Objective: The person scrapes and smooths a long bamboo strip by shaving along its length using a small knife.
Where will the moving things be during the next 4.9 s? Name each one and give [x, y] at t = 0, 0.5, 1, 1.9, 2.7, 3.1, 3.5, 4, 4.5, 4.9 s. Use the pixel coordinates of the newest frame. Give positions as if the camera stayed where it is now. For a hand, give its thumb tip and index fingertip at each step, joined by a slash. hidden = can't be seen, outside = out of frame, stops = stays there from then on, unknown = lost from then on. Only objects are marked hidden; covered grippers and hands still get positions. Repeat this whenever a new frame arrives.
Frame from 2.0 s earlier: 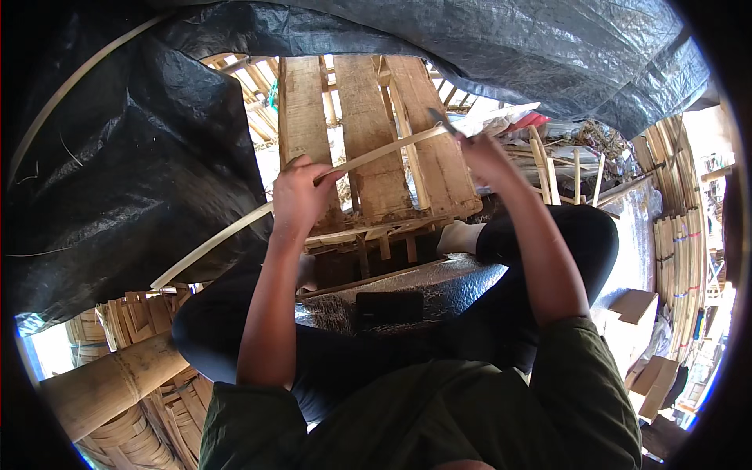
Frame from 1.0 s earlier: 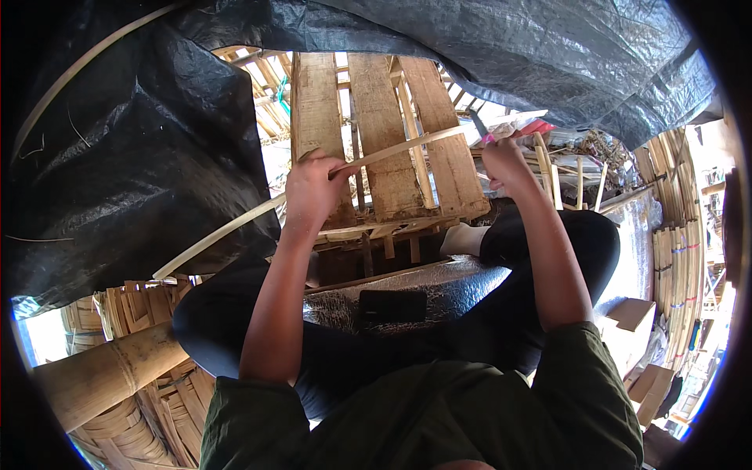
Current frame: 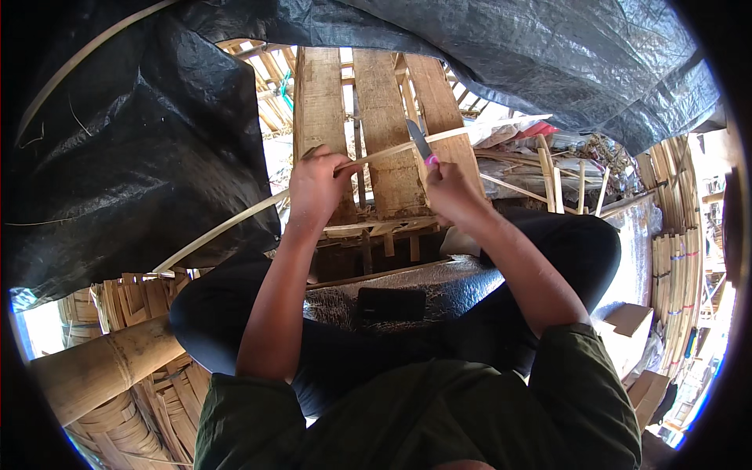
small knife with pink handle: [425, 152] [421, 150] [433, 144] [424, 143] [380, 158] [406, 146] [422, 127] [393, 134] [390, 126] [376, 141]
left hand: [359, 168]/[349, 165] [357, 167]/[345, 164] [355, 168]/[342, 164] [355, 166]/[342, 162] [356, 165]/[344, 162] [354, 164]/[340, 122] [350, 163]/[347, 138] [348, 161]/[342, 150] stops
right hand: [433, 159]/[435, 181] [424, 164]/[423, 180] [437, 157]/[437, 171] [426, 155]/[423, 173] [390, 169]/[392, 184] [413, 155]/[414, 175] [432, 134]/[430, 144] [407, 143]/[412, 152] [403, 130]/[413, 137] [395, 139]/[398, 140]

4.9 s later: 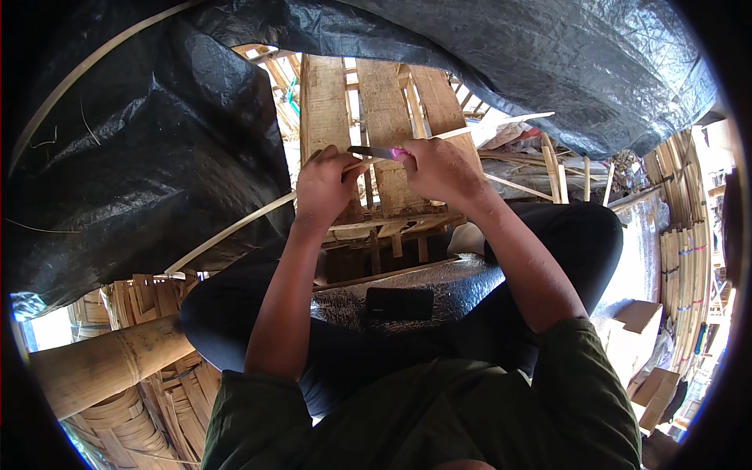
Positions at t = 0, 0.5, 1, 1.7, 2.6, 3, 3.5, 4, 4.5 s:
long pale bamboo strip: [364, 162] [366, 163] [367, 161] [371, 160] [373, 162] [373, 164] [369, 169] [356, 166] [337, 168]
small knife with pink handle: [387, 153] [475, 123] [463, 125] [486, 122] [498, 121] [501, 126] [471, 132] [481, 119] [456, 84]
left hand: [363, 169]/[355, 164] [365, 169]/[356, 165] [357, 168]/[348, 166] [364, 167]/[355, 162] [364, 169]/[355, 165] [369, 171]/[359, 166] [367, 175]/[355, 168] [355, 169]/[351, 167] [326, 174]/[333, 169]
right hand: [406, 151]/[408, 151] [482, 124]/[486, 137] [470, 129]/[474, 146] [488, 120]/[486, 136] [494, 119]/[500, 139] [504, 123]/[503, 140] [477, 135]/[480, 154] [487, 131]/[484, 140] [465, 96]/[466, 105]

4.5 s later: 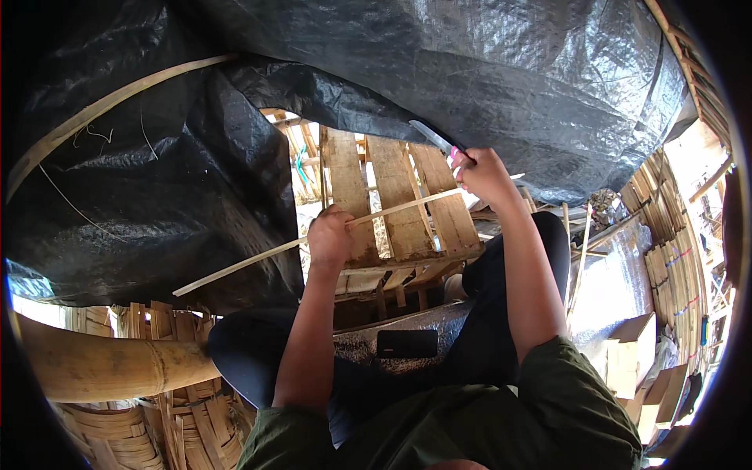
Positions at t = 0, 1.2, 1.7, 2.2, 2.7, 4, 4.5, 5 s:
long pale bamboo strip: [355, 221] [360, 215] [368, 213] [362, 214] [363, 213] [363, 210] [363, 207] [357, 206]
small knife with pink handle: [447, 147] [454, 181] [455, 181] [447, 182] [439, 188] [437, 186] [423, 189] [416, 188]
left hand: [345, 226]/[351, 221] [353, 221]/[348, 216] [362, 218]/[356, 213] [358, 217]/[353, 212] [361, 215]/[354, 212] [362, 213]/[355, 210] [363, 211]/[356, 206] [357, 208]/[351, 204]
right hand: [454, 155]/[455, 163] [459, 183]/[465, 199] [454, 180]/[461, 198] [451, 183]/[459, 197] [446, 186]/[454, 200] [441, 189]/[446, 199] [430, 200]/[442, 205] [423, 186]/[430, 202]

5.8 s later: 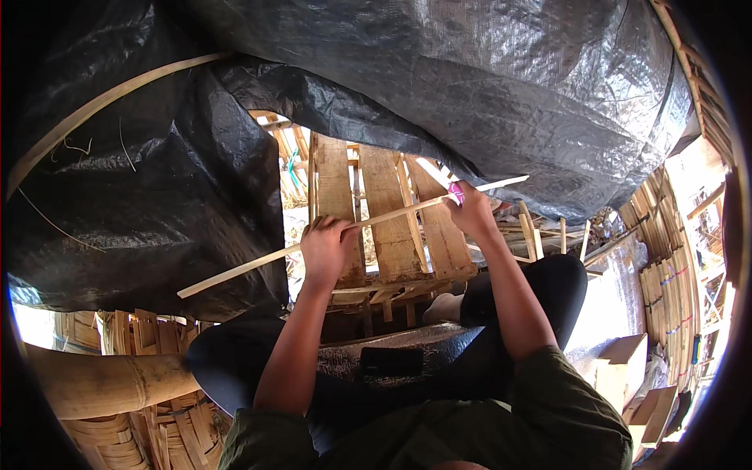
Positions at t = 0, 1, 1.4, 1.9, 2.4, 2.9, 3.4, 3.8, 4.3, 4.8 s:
small knife with pink handle: [448, 184] [440, 209] [441, 203] [447, 205] [454, 202] [437, 207] [441, 208] [428, 214] [451, 200] [431, 209]
right hand: [450, 196]/[455, 190] [453, 211]/[450, 211] [448, 206]/[452, 207] [455, 213]/[460, 214] [451, 214]/[455, 212] [446, 214]/[450, 215] [450, 212]/[452, 213] [435, 217]/[435, 218] [445, 209]/[445, 211] [436, 218]/[436, 222]

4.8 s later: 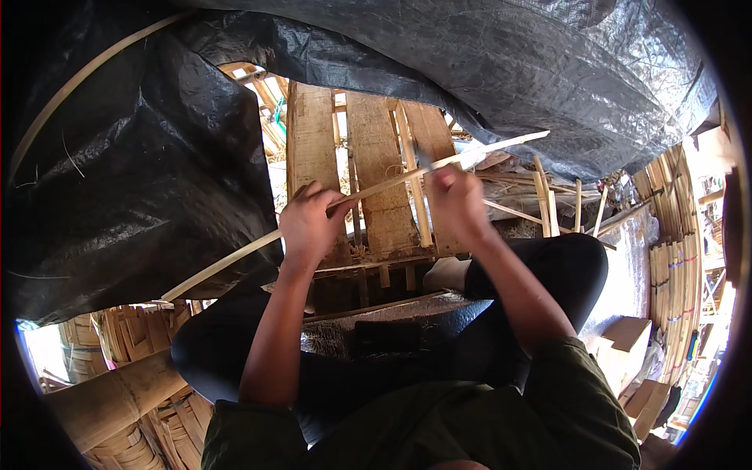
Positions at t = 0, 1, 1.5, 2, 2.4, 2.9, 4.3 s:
small knife with pink handle: [430, 167] [432, 167] [394, 193] [438, 163] [426, 169] [422, 221] [448, 186]
right hand: [436, 177]/[436, 182] [427, 182]/[428, 183] [410, 197]/[414, 197] [430, 179]/[433, 179] [425, 179]/[431, 180] [438, 223]/[451, 217] [459, 191]/[472, 200]

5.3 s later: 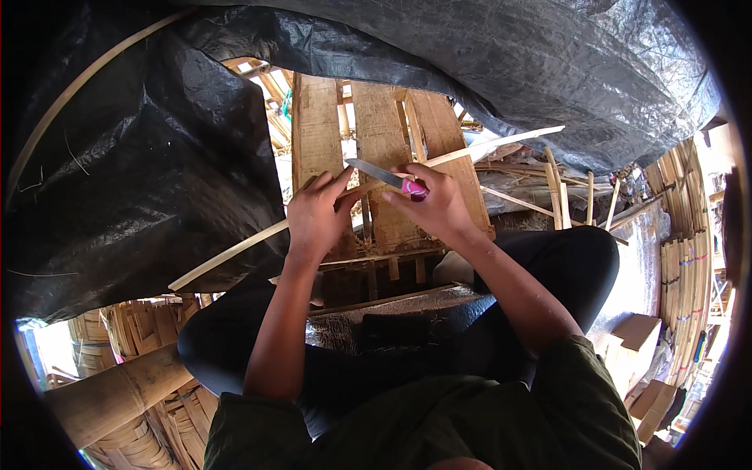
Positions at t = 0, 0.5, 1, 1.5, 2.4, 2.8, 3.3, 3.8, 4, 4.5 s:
small knife with pink handle: [396, 181] [422, 141] [443, 135] [399, 191] [449, 153] [438, 149] [492, 139] [476, 146] [491, 150] [487, 149]
left hand: [359, 193]/[355, 168] [361, 195]/[349, 168] [360, 195]/[349, 169] [363, 196]/[350, 168] [364, 196]/[353, 170] [363, 197]/[355, 189] [366, 196]/[355, 189] [360, 196]/[351, 190] [362, 192]/[353, 187] [355, 194]/[345, 189]
right hand: [392, 187]/[405, 183] [407, 154]/[420, 165] [431, 148]/[445, 157] [402, 196]/[414, 192] [452, 158]/[451, 155] [453, 155]/[450, 149] [494, 141]/[496, 150] [481, 150]/[487, 167] [496, 151]/[500, 165] [494, 147]/[493, 163]

